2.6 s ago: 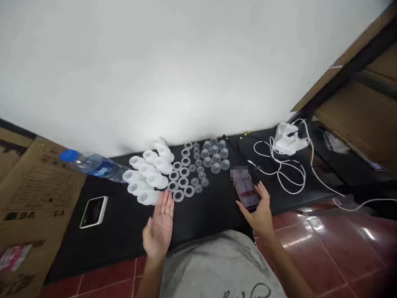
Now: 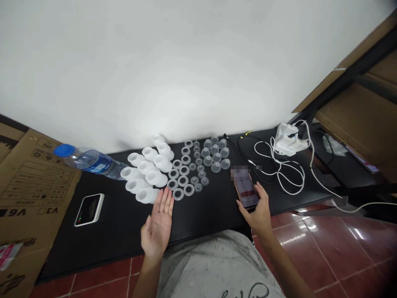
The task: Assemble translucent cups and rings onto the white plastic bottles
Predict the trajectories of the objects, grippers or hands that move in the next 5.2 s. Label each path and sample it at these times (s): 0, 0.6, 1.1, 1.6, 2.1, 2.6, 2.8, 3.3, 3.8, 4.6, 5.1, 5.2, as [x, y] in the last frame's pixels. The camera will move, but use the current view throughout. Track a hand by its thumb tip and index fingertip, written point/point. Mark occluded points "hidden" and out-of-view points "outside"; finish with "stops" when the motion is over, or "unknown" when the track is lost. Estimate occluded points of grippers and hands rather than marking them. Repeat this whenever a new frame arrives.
translucent screw ring: [189, 190] [189, 190] [189, 190] [189, 190] [189, 190] [190, 189] [191, 198] [194, 202] [205, 198] [200, 203] [201, 203] [203, 203]
clear silicone nipple: [205, 181] [205, 181] [205, 181] [205, 181] [205, 181] [205, 181] [205, 181] [205, 181] [210, 179] [202, 201] stops
left hand: [147, 212]/[163, 190] [147, 212]/[163, 191] [147, 212]/[163, 191] [143, 219]/[158, 197] [174, 213]/[168, 195] [188, 204]/[193, 188] [190, 208]/[196, 198] [191, 210]/[196, 203] [204, 204]/[210, 201] [198, 212]/[202, 207] [199, 211]/[199, 201] [200, 211]/[202, 204]
right hand: [239, 199]/[255, 185] [242, 198]/[258, 183] [236, 196]/[229, 181] [231, 180]/[220, 172] [225, 180]/[215, 174] [220, 186]/[213, 179] [218, 187]/[212, 179] [205, 183]/[204, 180] [212, 182]/[211, 176] [205, 204]/[201, 195] [206, 209]/[202, 198] [207, 210]/[203, 197]

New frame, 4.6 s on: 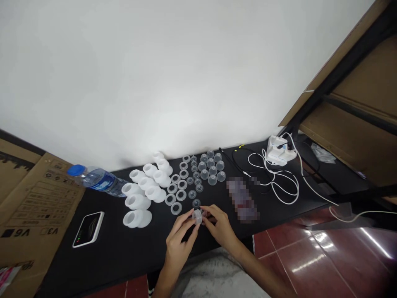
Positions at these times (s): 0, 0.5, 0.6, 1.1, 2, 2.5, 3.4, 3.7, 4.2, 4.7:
translucent screw ring: [197, 217] [198, 217] [200, 217] [200, 215] [203, 215] [201, 213] [202, 210] [203, 211] [204, 210] [206, 209]
left hand: [195, 226]/[199, 221] [196, 225]/[196, 215] [197, 225]/[199, 217] [193, 222]/[198, 215] [195, 222]/[200, 220] [193, 221]/[198, 220] [195, 220]/[199, 219] [195, 218]/[198, 217] [200, 219]/[204, 214] [199, 216]/[205, 212]
right hand: [202, 218]/[198, 209] [203, 222]/[199, 212] [204, 224]/[199, 210] [204, 221]/[201, 209] [204, 223]/[200, 213] [203, 218]/[200, 208] [205, 215]/[204, 207] [205, 216]/[206, 208] [205, 217]/[208, 213] [207, 216]/[212, 211]

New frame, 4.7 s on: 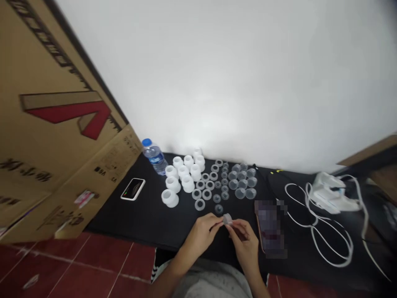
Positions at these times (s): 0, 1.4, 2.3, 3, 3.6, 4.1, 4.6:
white plastic bottle: [170, 198] [189, 213] [197, 221] [204, 220] stops
translucent screw ring: [228, 219] [203, 223] [231, 223] [227, 215] [222, 221] [220, 224] [219, 224]
clear silicone nipple: [226, 220] [204, 220] [231, 219] [232, 217] [227, 223] stops
left hand: [221, 223]/[227, 221] [192, 217]/[184, 204] [197, 223]/[196, 203] [205, 225]/[202, 211] [205, 223]/[202, 207] [201, 220]/[198, 213] [202, 223]/[199, 211]
right hand: [228, 226]/[233, 223] [217, 230]/[222, 223] [234, 225]/[227, 213] [234, 219]/[234, 217] [229, 225]/[228, 221] [227, 227]/[226, 223] [228, 226]/[225, 226]

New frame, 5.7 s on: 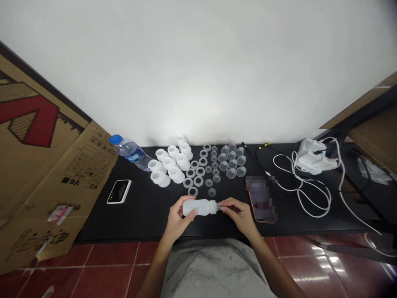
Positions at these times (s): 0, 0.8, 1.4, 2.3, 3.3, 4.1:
white plastic bottle: [198, 207] [200, 208] [201, 208] [202, 209] [202, 207] [202, 200]
translucent screw ring: [213, 207] [215, 207] [215, 207] [216, 206] [216, 202] [214, 198]
clear silicone nipple: [218, 207] [220, 208] [220, 207] [221, 206] [221, 200] [219, 196]
translucent cup cap: [231, 173] [231, 173] [231, 173] [231, 173] [231, 173] [231, 192]
right hand: [222, 208]/[220, 207] [223, 204]/[221, 212] [220, 206]/[220, 209] [217, 212]/[215, 201] [229, 189]/[226, 174] [235, 191]/[237, 187]

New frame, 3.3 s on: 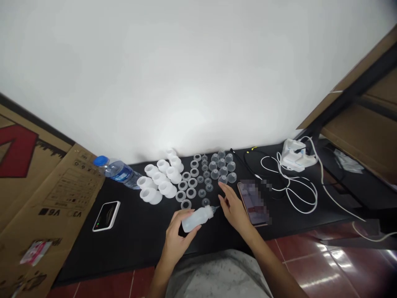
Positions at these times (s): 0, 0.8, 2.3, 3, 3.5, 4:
white plastic bottle: [196, 219] [195, 212] [195, 209] [190, 209] stops
translucent cup cap: [223, 180] [225, 200] [216, 206] [211, 210] [210, 213] [210, 214]
left hand: [196, 225]/[192, 216] [192, 218]/[189, 207] [186, 216]/[181, 203] [180, 215]/[178, 205] [180, 216]/[177, 214] [180, 216]/[177, 215]
right hand: [221, 197]/[217, 182] [227, 198]/[229, 194] [211, 212]/[217, 201] [213, 215]/[214, 207] [212, 218]/[213, 209] [212, 218]/[212, 211]

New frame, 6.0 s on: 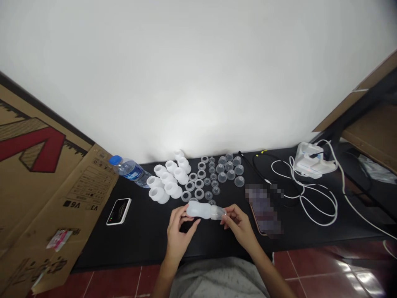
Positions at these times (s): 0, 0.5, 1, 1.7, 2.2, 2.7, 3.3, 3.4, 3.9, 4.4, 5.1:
white plastic bottle: [202, 210] [200, 218] [180, 217] [160, 206] stops
translucent screw ring: [215, 213] [211, 223] [180, 216] [155, 204] stops
clear silicone nipple: [220, 214] [214, 225] [180, 215] [152, 204] stops
translucent cup cap: [220, 214] [213, 226] [180, 216] [152, 204] stops
translucent screw ring: [194, 200] [194, 200] [194, 200] [194, 200] [193, 203] [202, 203] [206, 205] [206, 206] [207, 207] stops
left hand: [196, 218]/[189, 206] [195, 220]/[191, 209] [187, 219]/[181, 215] [169, 214]/[153, 214] [193, 209]/[193, 203] [201, 209]/[202, 209] [205, 212]/[203, 210] [205, 212]/[200, 206] [201, 212]/[203, 208] [202, 211]/[205, 211] [201, 211]/[203, 212]
right hand: [223, 214]/[223, 214] [223, 219]/[217, 220] [220, 216]/[217, 219] [218, 216]/[215, 219] [213, 206]/[212, 202] [213, 206]/[211, 202] [212, 211]/[209, 202] [211, 212]/[210, 200] [209, 216]/[209, 200] [209, 213]/[207, 204] [209, 215]/[208, 204]

